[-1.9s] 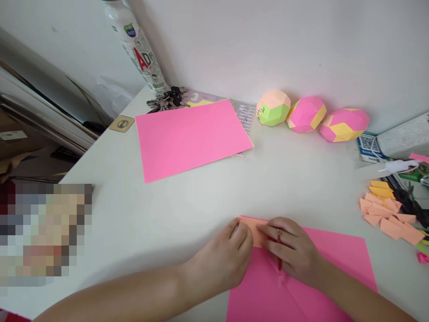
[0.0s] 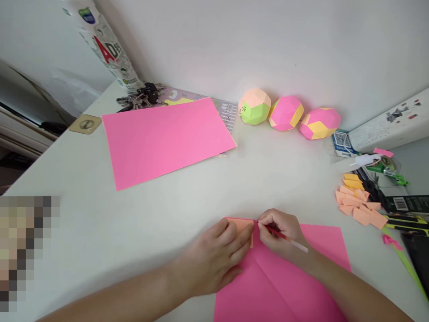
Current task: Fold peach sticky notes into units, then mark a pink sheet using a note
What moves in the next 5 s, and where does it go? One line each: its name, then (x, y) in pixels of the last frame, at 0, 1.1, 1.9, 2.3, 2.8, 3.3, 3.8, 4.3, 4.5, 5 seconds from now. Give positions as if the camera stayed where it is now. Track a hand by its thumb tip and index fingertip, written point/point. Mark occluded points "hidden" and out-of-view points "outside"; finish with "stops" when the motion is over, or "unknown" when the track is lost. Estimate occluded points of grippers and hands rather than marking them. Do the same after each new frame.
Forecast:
peach sticky note: (241, 229) (241, 229) (242, 230) (248, 240) (280, 241) (271, 232) (269, 232) stops
red pen refill: (282, 236) (282, 237) (299, 224) (300, 223) (329, 212) (304, 263) (297, 259) (298, 255) stops
left hand: (243, 268)/(252, 238) (244, 268)/(251, 238) (246, 288)/(254, 239) (255, 321)/(270, 259) (288, 300)/(301, 255) (279, 278)/(288, 244) (292, 309)/(281, 240) (281, 279)/(276, 240) (276, 271)/(274, 243) (274, 273)/(271, 238)
right hand: (261, 225)/(264, 232) (262, 225)/(264, 233) (276, 210)/(278, 216) (278, 207)/(281, 214) (333, 192)/(316, 191) (294, 246)/(281, 244) (292, 254)/(277, 242) (287, 247)/(277, 242) (288, 245)/(280, 244) (284, 245)/(277, 242)

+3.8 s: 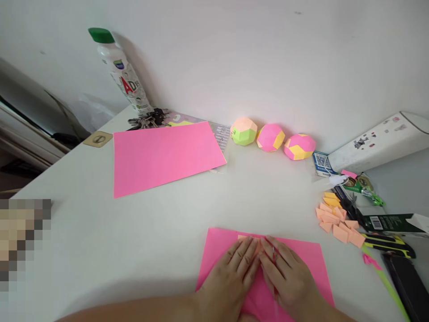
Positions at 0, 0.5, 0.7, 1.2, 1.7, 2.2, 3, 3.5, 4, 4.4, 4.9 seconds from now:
left hand: outside/(262, 254) (260, 296)/(257, 254) (255, 287)/(255, 257) (254, 290)/(254, 252) (261, 292)/(255, 255) (251, 282)/(250, 267) (253, 282)/(247, 263) stops
right hand: (271, 267)/(258, 256) (267, 260)/(258, 255) (267, 258)/(261, 258) (263, 258)/(258, 255) (268, 258)/(259, 258) (268, 258)/(260, 260) (265, 257)/(259, 258) (265, 256)/(258, 257) (265, 258)/(258, 258) stops

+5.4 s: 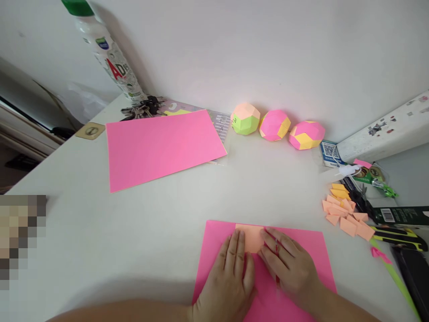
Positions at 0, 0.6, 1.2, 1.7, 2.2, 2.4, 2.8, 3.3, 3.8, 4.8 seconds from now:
peach sticky note: (250, 238) (249, 236) (250, 234) (250, 234) (250, 235) (250, 235) (250, 234) (250, 237) (260, 297) (247, 269)
red pen refill: (278, 264) (278, 267) (296, 241) (291, 239) (290, 239) (290, 239) (290, 240) (329, 217) (327, 222) (327, 286)
creased pink paper sheet: (264, 278) (264, 278) (264, 278) (264, 278) (264, 278) (264, 278) (264, 278) (264, 278) (266, 285) (268, 262)
left hand: (254, 275)/(249, 254) (263, 285)/(256, 250) (262, 288)/(264, 247) (263, 288)/(264, 247) (263, 287)/(264, 247) (262, 287)/(264, 247) (263, 287)/(265, 246) (260, 287)/(268, 249) outside/(273, 318) (230, 276)/(257, 275)
right hand: (269, 251)/(262, 251) (272, 251)/(262, 249) (275, 226)/(272, 232) (272, 229)/(274, 236) (271, 230)/(274, 237) (272, 230)/(274, 238) (271, 230)/(274, 238) (315, 201)/(312, 204) (313, 204)/(309, 206) (309, 268)/(296, 264)

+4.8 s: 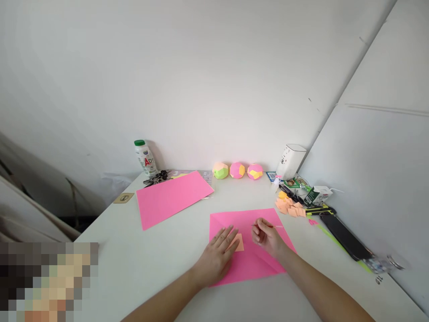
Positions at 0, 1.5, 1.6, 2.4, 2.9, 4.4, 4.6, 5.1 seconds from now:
peach sticky note: (236, 242) (234, 239) (235, 240) (234, 236) (232, 236) (224, 260) (219, 263) (214, 267)
red pen refill: (268, 225) (256, 239) (256, 240) (254, 242) (255, 243) (240, 260) (234, 264) (227, 268)
left hand: (228, 253)/(241, 241) (227, 247)/(232, 228) (228, 247)/(233, 230) (226, 252)/(233, 233) (224, 253)/(232, 235) (215, 252)/(221, 240) (213, 255)/(218, 241) (213, 259)/(209, 256)
right hand: (257, 218)/(256, 225) (243, 228)/(241, 236) (243, 230)/(240, 236) (241, 233)/(238, 237) (241, 234)/(238, 237) (229, 256)/(226, 243) (223, 261)/(221, 248) (220, 258)/(215, 251)

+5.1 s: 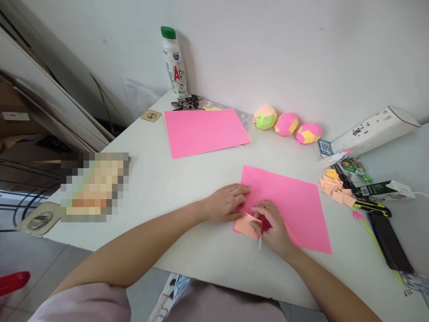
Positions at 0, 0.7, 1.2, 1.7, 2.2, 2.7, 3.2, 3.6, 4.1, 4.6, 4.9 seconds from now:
left hand: (244, 215)/(240, 210) (239, 211)/(236, 214) (240, 213)/(236, 215) (240, 212)/(235, 215) (236, 217)/(239, 214) (235, 221)/(238, 214) stops
right hand: (253, 218)/(251, 212) (256, 218)/(252, 219) (264, 218)/(252, 221) stops

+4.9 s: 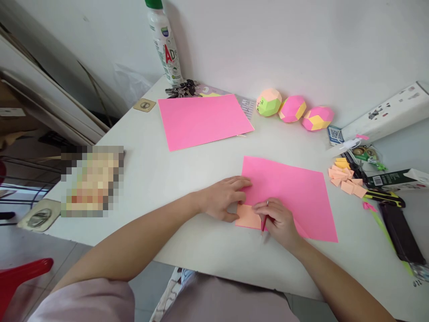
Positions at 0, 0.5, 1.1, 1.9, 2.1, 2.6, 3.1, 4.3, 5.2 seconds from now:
red pen refill: (263, 224) (264, 224) (263, 224) (264, 224) (264, 225) (266, 225) (266, 225) (300, 243) (286, 245)
left hand: (236, 217)/(240, 207) (236, 217)/(240, 207) (236, 217)/(240, 207) (236, 217)/(241, 208) (241, 214)/(241, 209) (247, 213)/(241, 221) (248, 218)/(243, 224) (246, 220)/(249, 226) (245, 223)/(260, 229)
right hand: (267, 211)/(254, 214) (267, 211)/(254, 214) (267, 211)/(254, 214) (267, 211)/(254, 214) (269, 212)/(255, 215) (267, 212)/(257, 219) (267, 213)/(257, 220) (280, 227)/(273, 234) (270, 236)/(273, 241)

